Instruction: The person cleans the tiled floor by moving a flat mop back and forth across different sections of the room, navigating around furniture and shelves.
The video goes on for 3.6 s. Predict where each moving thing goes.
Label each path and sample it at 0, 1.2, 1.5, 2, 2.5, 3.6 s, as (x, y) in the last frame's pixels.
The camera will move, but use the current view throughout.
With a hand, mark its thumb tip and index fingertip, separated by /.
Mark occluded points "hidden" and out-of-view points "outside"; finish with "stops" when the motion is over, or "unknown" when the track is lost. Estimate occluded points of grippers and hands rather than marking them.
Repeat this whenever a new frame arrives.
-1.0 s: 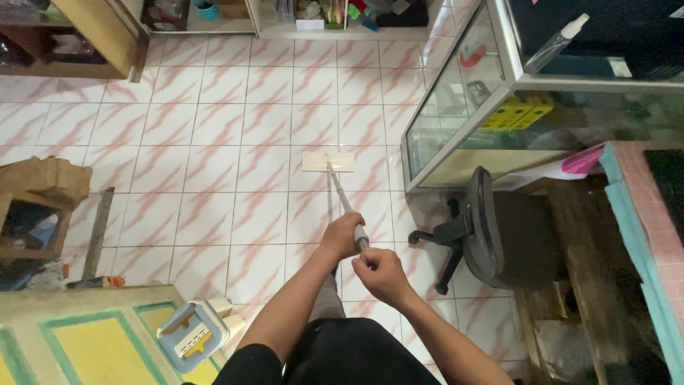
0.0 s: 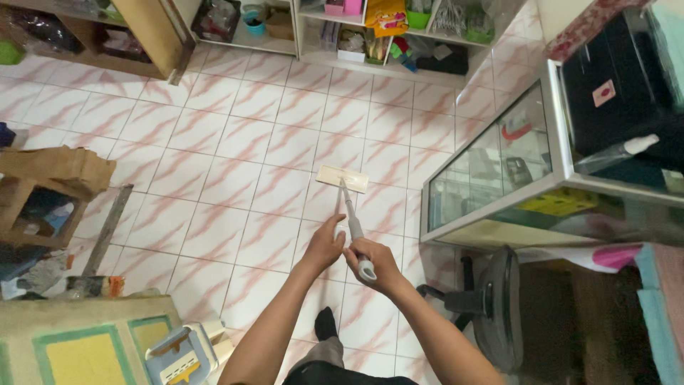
flat mop with grey handle: (348, 209) (381, 22) (381, 13) (380, 11) (366, 51) (401, 10)
left hand: (344, 237)/(348, 213) (407, 45)/(402, 54) (401, 28)/(395, 41) (399, 25)/(394, 39) (383, 56)/(376, 71) (411, 21)/(407, 30)
right hand: (345, 251)/(351, 254) (375, 78)/(370, 69) (372, 70)/(368, 61) (372, 63)/(370, 64) (354, 107)/(357, 103) (384, 69)/(383, 60)

